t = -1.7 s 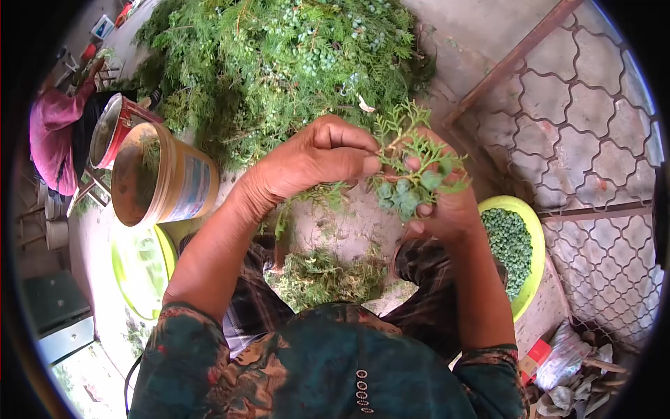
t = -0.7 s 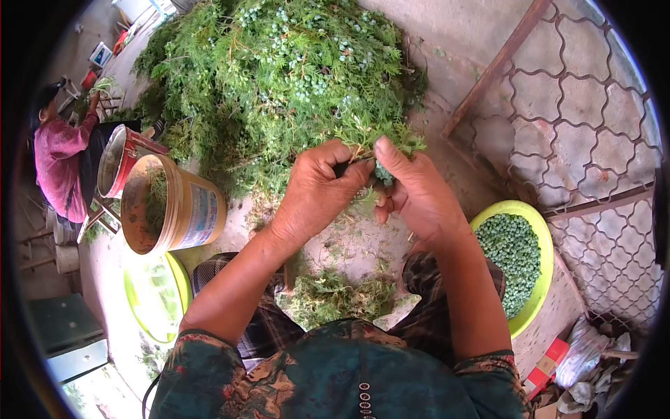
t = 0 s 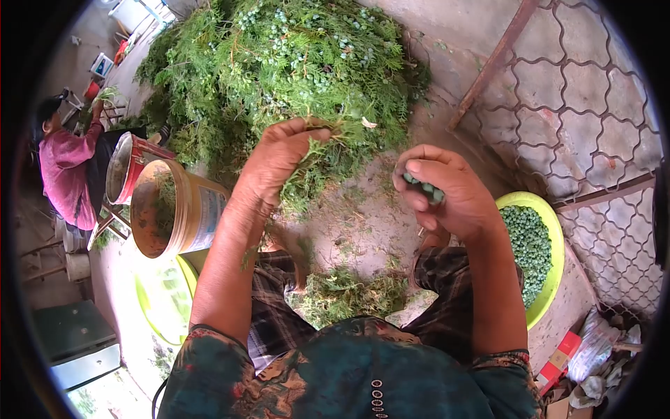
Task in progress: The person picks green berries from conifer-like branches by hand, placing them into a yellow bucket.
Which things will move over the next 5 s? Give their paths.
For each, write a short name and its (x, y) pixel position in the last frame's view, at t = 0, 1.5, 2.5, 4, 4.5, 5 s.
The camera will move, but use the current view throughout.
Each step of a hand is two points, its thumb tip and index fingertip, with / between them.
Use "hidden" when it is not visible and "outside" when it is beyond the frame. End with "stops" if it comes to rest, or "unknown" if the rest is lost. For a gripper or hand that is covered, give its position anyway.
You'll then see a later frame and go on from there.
small conifer sprig with berries: (330, 147) (349, 137) (362, 200) hidden hidden hidden
handful of green berries: (424, 188) (526, 151) hidden hidden hidden hidden
left hand: (323, 131)/(326, 127) (337, 134)/(336, 136) (351, 194)/(349, 189) (321, 247)/(321, 244) (400, 196)/(399, 192) (407, 175)/(405, 171)
right hand: (414, 153)/(407, 171) (528, 116)/(522, 135) (438, 209)/(449, 208) (434, 199)/(432, 198) (447, 192)/(445, 191) (441, 198)/(439, 197)

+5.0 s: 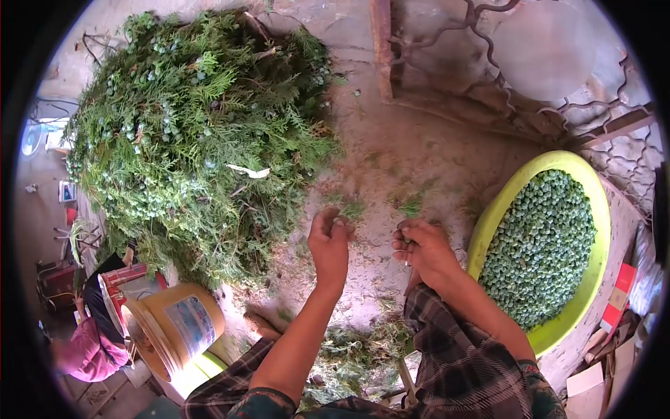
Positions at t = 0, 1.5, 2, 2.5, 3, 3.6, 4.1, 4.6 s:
left hand: (341, 220)/(338, 211) (362, 88)/(354, 90) (439, 131)/(450, 130) (384, 242)/(392, 217) (366, 273)/(369, 268) (337, 283)/(342, 254) (374, 224)/(377, 198) (117, 102)/(123, 92)
right hand: (407, 229)/(403, 227) (406, 232)/(402, 234) (407, 233)/(401, 235) (406, 237)/(399, 239) (436, 215)/(430, 212) (447, 210)/(439, 205) (440, 212)/(436, 206) (437, 214)/(434, 207)

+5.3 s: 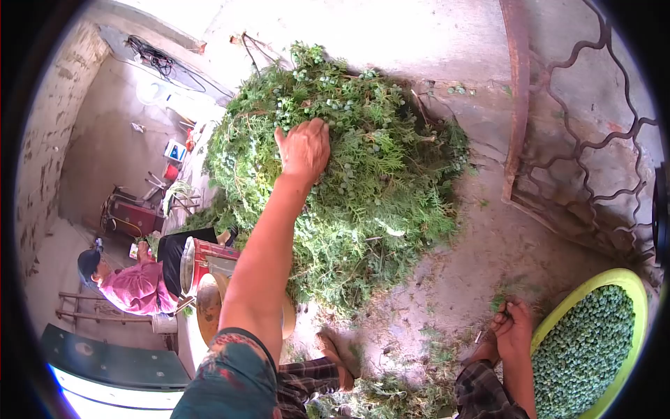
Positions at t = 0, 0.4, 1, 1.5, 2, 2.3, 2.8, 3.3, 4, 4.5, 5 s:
large forked conifer branch: (345, 136) (345, 136) (345, 136) (345, 136) (335, 134) (347, 155) (381, 186) (386, 197) (379, 233) stops
left hand: (324, 130)/(320, 128) (354, 107)/(349, 105) (303, 96)/(308, 95) (294, 114)/(268, 119) (282, 141)/(266, 145) (301, 186)/(284, 199) (377, 252)/(363, 250) (379, 264)/(371, 259) (365, 291)/(367, 265) (378, 348)/(378, 349) (469, 328)/(475, 318)
right hand: (511, 304)/(511, 300) (510, 304)/(510, 299) (508, 303)/(508, 300) (509, 301)/(508, 298) (506, 304)/(506, 301) (504, 307)/(502, 304) (491, 303)/(489, 299) (475, 314)/(484, 291) outside outside outside

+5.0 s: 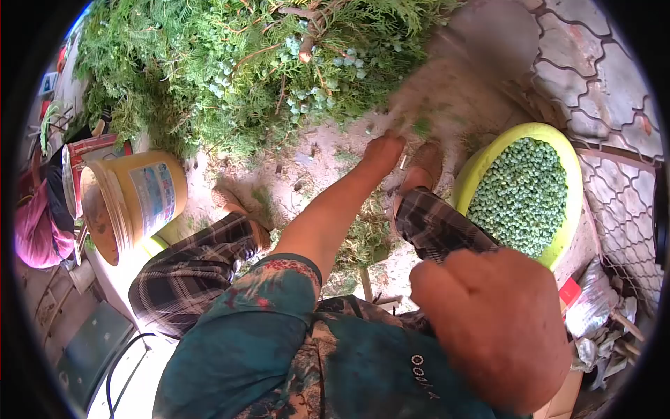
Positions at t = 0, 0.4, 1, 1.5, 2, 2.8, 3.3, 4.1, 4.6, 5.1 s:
large forked conifer branch: (298, 37) (298, 37) (298, 37) (298, 37) (298, 37) (298, 37) (298, 37) outside outside outside
left hand: (394, 152)/(400, 141) (373, 134)/(369, 128) (309, 154)/(310, 153) (327, 157)/(324, 155) (519, 200)/(513, 179) unknown
right hand: (438, 307)/(439, 296) (412, 340)/(406, 326) (400, 362)/(389, 344) (378, 352)/(375, 346) (362, 378)/(356, 371) (344, 388)/(343, 366) (302, 356)/(321, 332) unknown

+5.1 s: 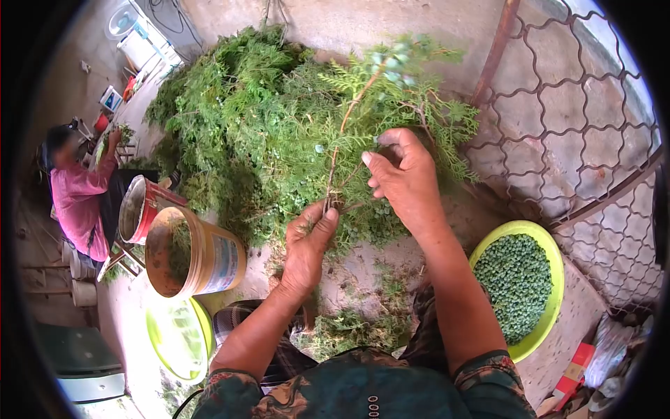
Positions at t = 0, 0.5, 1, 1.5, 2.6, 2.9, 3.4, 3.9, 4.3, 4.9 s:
large forked conifer branch: (372, 126) (370, 123) (372, 126) (363, 136) (354, 159) (360, 159) (377, 158) (364, 137) (318, 153) (318, 153)
conifer twig with berry cluster: hidden hidden hidden hidden hidden hidden hidden (421, 137) (423, 111) (361, 122)
handful of green berries: hidden hidden hidden (431, 140) (477, 155) hidden hidden hidden hidden hidden
left hand: (335, 210)/(343, 213) (338, 206)/(346, 208) (338, 212)/(344, 215) (337, 212)/(338, 204) (297, 218)/(316, 185) (304, 219)/(323, 187) (311, 221)/(331, 189) (308, 211)/(312, 185) (340, 206)/(329, 180) (324, 170)/(318, 155)
right hand: (367, 156)/(375, 146) (416, 140)/(419, 131) (391, 153)/(397, 133) (447, 131)/(443, 131) (480, 138)/(473, 139) (390, 167)/(391, 167) (414, 145)/(415, 152) (404, 162)/(393, 171) (378, 147)/(377, 156) (346, 171)/(351, 170)

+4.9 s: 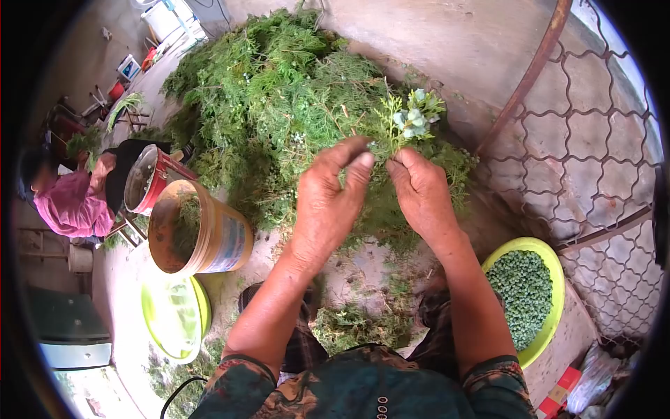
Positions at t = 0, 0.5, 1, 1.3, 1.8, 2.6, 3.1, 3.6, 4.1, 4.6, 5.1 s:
conifer twig with berry cluster: (410, 118) (384, 124) (405, 135) (400, 143) (403, 148) (424, 179) (417, 214) (424, 203) (420, 211) (409, 221) (415, 213)
left hand: (371, 160)/(364, 144) (380, 141)/(387, 150) (400, 160)/(407, 161) (393, 156)/(393, 169) (399, 164)/(396, 181) (406, 183)/(402, 198) (409, 213)/(399, 227) (413, 197)/(398, 217) (416, 205)/(410, 219) (405, 203)/(407, 211) (411, 201)/(411, 199)
right hand: (389, 165)/(393, 164) (391, 172)/(391, 169) (413, 152)/(417, 138) (484, 152)/(470, 144) (438, 162)/(429, 167) (540, 259)/(541, 255) (429, 200)/(427, 192) (486, 163)/(470, 168) (420, 201)/(419, 198) (419, 189)/(411, 194) (431, 176)/(422, 184)

